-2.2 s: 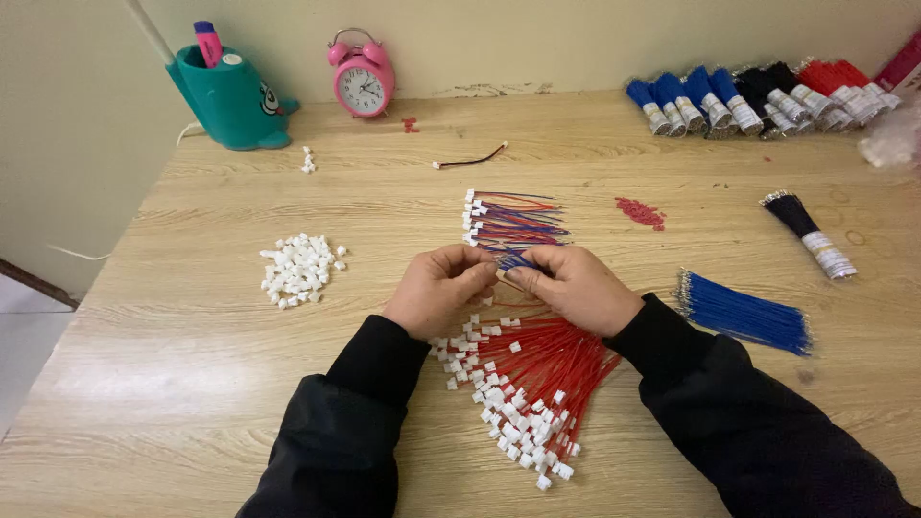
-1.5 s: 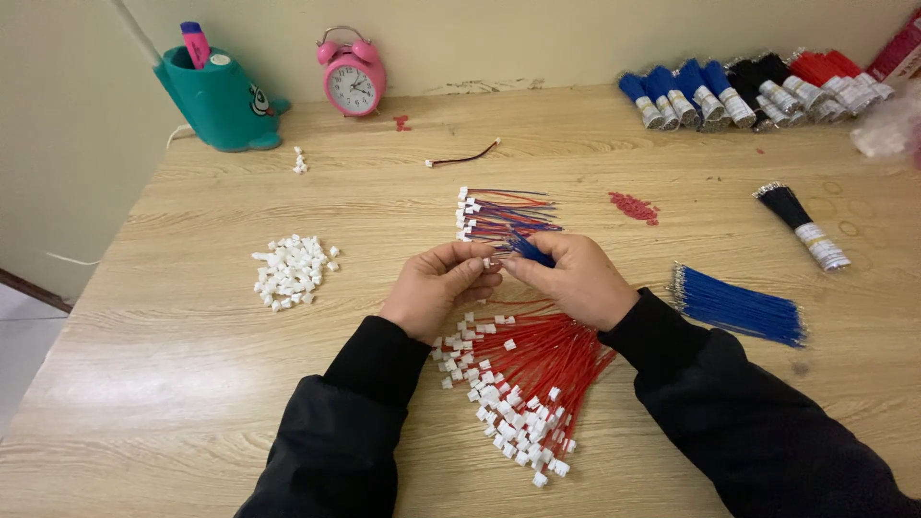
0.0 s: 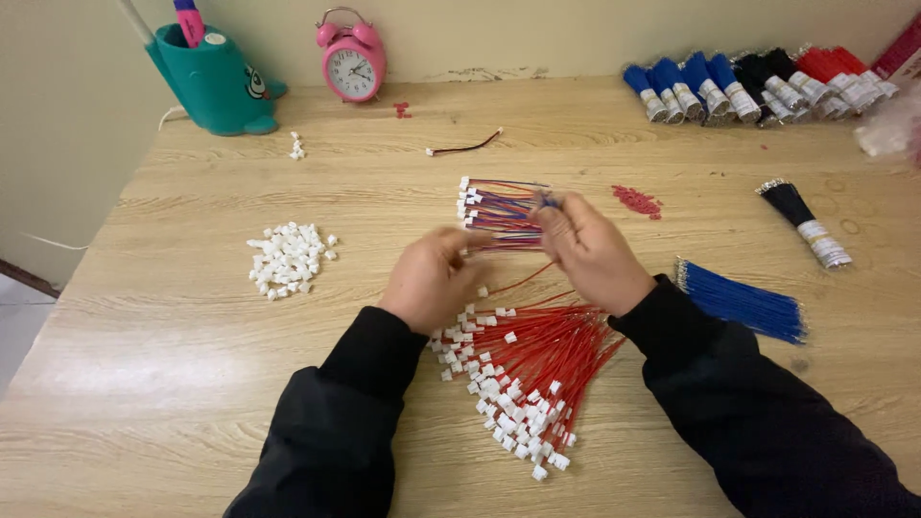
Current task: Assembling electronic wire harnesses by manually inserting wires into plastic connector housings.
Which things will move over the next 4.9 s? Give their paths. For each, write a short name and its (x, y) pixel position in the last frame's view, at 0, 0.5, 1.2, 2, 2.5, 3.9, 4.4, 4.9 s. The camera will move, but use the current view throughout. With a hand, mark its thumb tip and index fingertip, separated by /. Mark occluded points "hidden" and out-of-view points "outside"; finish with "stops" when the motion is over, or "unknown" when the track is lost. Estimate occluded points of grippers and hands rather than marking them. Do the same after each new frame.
small bunch of blue wires: (548, 206) (522, 239) (542, 238) (539, 245) (534, 248) (535, 248) (581, 192) (540, 238)
red wire with white connector: (521, 281) (510, 265) (518, 250) (514, 256) (515, 257) (518, 257) (509, 248) (509, 248)
left hand: (489, 269)/(496, 241) (498, 269)/(500, 252) (495, 251)/(502, 241) (496, 255)/(503, 242) (490, 255)/(494, 246) (498, 255)/(502, 246) (475, 252)/(467, 216) (480, 308)/(475, 299)
right hand: (541, 207)/(533, 228) (519, 243)/(517, 256) (519, 250)/(517, 247) (522, 256)/(521, 254) (516, 260)/(523, 256) (517, 256)/(515, 256) (558, 198)/(553, 206) (516, 245)/(517, 250)

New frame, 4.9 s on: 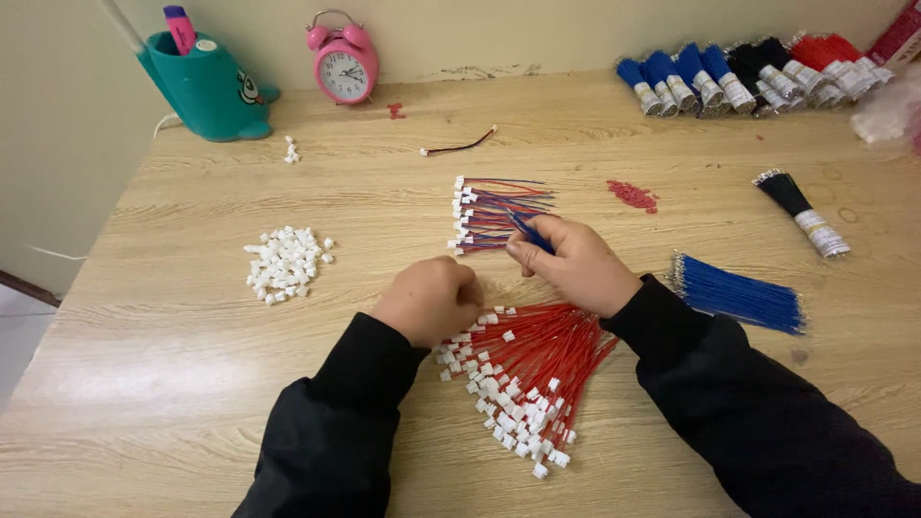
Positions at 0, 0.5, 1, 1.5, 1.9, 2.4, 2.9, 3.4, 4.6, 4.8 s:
small bunch of blue wires: (534, 236) (533, 241) (529, 246) (528, 248) (522, 251) (559, 190) (524, 235) (510, 247) (539, 238) (537, 240)
red wire with white connector: (507, 305) (490, 258) (504, 263) (507, 258) (506, 259) (525, 239) (525, 239) hidden hidden hidden
red wire with white connector: hidden hidden hidden hidden hidden hidden (523, 291) (507, 265) (507, 254) (506, 254)
left hand: (477, 308)/(472, 299) (472, 279)/(483, 260) (483, 259)/(484, 238) (487, 257)/(482, 238) (491, 255)/(487, 239) (499, 282)/(498, 251) (505, 295)/(503, 283) (489, 254)/(488, 246) (484, 253)/(491, 242) (481, 252)/(490, 240)
right hand: (511, 244)/(512, 249) (512, 256)/(511, 254) (505, 256)/(501, 256) (512, 255)/(517, 259) (508, 257)/(509, 257) (550, 192)/(537, 203) (515, 239)/(514, 250) (510, 252)/(512, 262) (514, 247)/(515, 249) (509, 249)/(507, 252)

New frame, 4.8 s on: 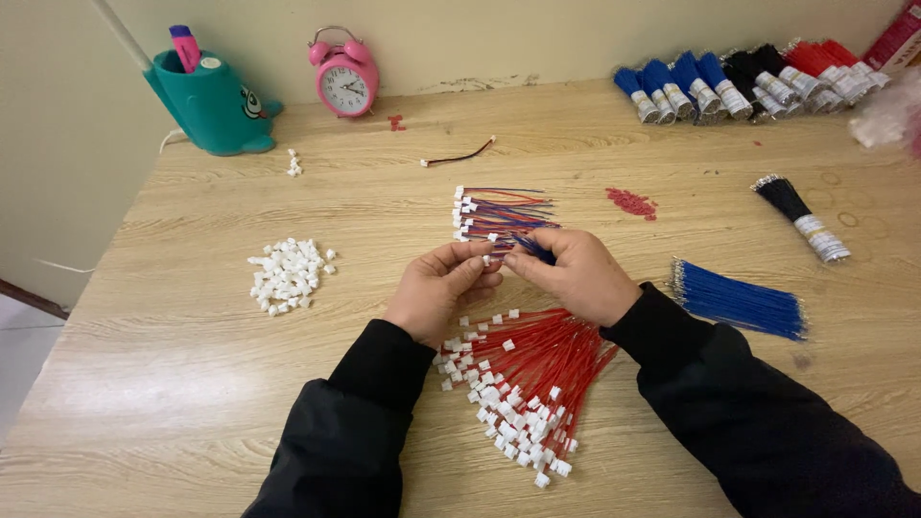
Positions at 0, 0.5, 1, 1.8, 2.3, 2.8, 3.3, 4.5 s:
small bunch of blue wires: (535, 249) (531, 252) (533, 257) (530, 258) (566, 211) (545, 207) (512, 248) (539, 250)
red wire with white connector: hidden hidden hidden hidden (552, 311) (552, 312) (515, 273) (513, 266)
left hand: (481, 261)/(490, 249) (481, 262)/(487, 250) (485, 267)/(489, 254) (490, 267)/(495, 256) (472, 253)/(476, 237) (522, 318)/(522, 306) (496, 266)/(497, 252) (489, 265)/(494, 252)
right hand: (508, 258)/(507, 261) (508, 259)/(509, 268) (513, 262)/(521, 272) (507, 261)/(513, 270) (551, 202)/(535, 214) (537, 214)/(528, 228) (520, 255)/(517, 264) (517, 264)/(516, 258)

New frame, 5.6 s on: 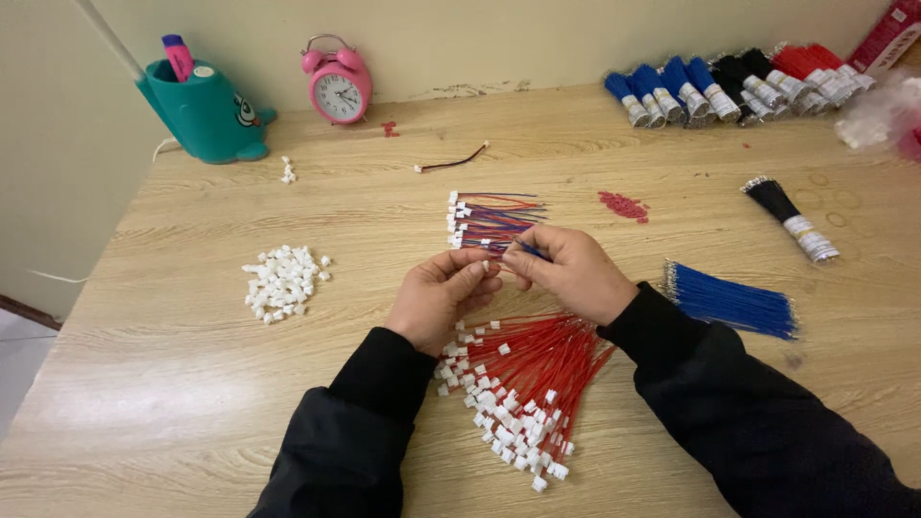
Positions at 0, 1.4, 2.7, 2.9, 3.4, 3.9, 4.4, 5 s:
small bunch of blue wires: (530, 250) (528, 261) (514, 259) (512, 257) (522, 259) (525, 262) (532, 257) (531, 258)
red wire with white connector: hidden hidden (521, 317) (518, 311) (510, 282) stops
left hand: (481, 267)/(486, 256) (489, 266)/(495, 261) (497, 327)/(497, 315) (489, 321)/(490, 305) (487, 285)/(494, 272) (488, 275)/(493, 270) stops

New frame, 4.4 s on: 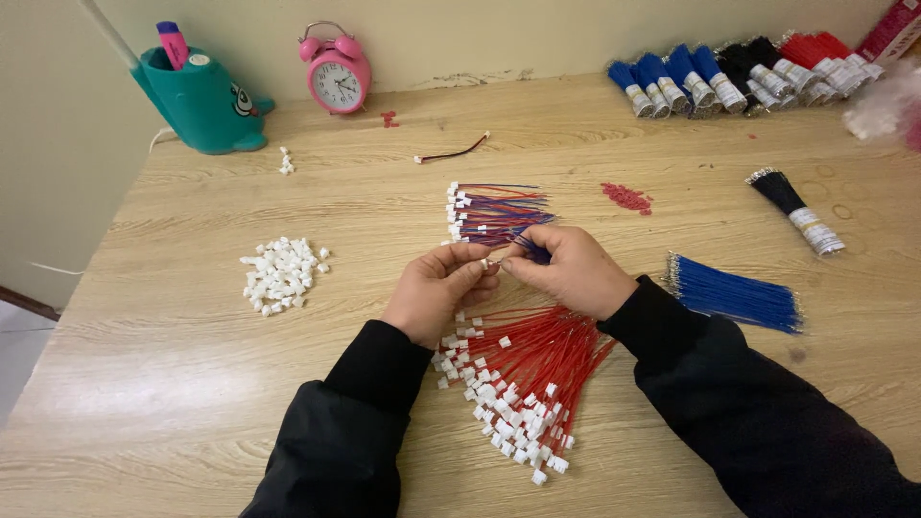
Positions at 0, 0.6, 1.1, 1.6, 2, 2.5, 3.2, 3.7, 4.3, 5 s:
small bunch of blue wires: (532, 249) (532, 249) (534, 250) (527, 254) (546, 211) (506, 252) (506, 264) (525, 250) stops
red wire with white connector: hidden hidden hidden hidden (501, 312) (500, 316) (503, 276) stops
left hand: (479, 267)/(485, 254) (483, 268)/(487, 257) (481, 269)/(487, 257) (490, 270)/(494, 257) (465, 261)/(469, 222) (467, 314)/(462, 300) (487, 269)/(486, 262) (482, 265)/(488, 246) (481, 268)/(489, 256) (493, 271)/(498, 257)
right hand: (509, 266)/(507, 257) (509, 262)/(511, 260) (509, 263)/(511, 261) (504, 265)/(506, 264) (525, 212)/(518, 232) (502, 252)/(500, 264) (494, 265)/(487, 269) (506, 258)/(506, 256) (508, 264)/(508, 260) (504, 267)/(504, 262)

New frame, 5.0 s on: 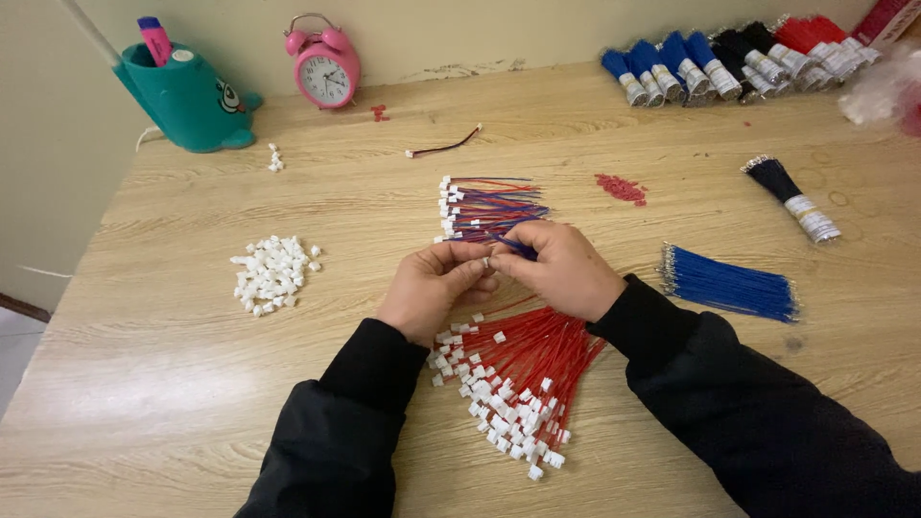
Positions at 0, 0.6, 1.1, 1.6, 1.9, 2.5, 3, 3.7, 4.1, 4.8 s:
small bunch of blue wires: (520, 249) (516, 218) (497, 251) (520, 247) (522, 250) (520, 250) (519, 249) (533, 205) (500, 254) (496, 259)
red wire with white connector: (499, 265) (488, 250) hidden hidden hidden hidden hidden hidden hidden hidden
red wire with white connector: hidden (512, 299) (495, 266) (498, 259) (496, 259) (496, 257) (496, 259) (487, 251) (487, 251) hidden
red wire with white connector: hidden hidden hidden hidden hidden hidden hidden (495, 320) (491, 315) (495, 290)
left hand: (486, 265)/(491, 251) (488, 315)/(473, 298) (475, 262)/(475, 250) (478, 257)/(484, 249) (472, 259)/(482, 246) (477, 266)/(473, 239) (480, 265)/(477, 240) (465, 280)/(470, 233) (458, 320)/(460, 310) (464, 310)/(466, 293)
right hand: (497, 262)/(497, 256) (517, 215)/(505, 228) (498, 251)/(496, 258) (499, 256)/(497, 253) (497, 259)/(496, 257) (502, 256)/(499, 260) (502, 258)/(503, 262) (515, 203)/(504, 212) (496, 250)/(494, 257) (493, 261)/(489, 266)

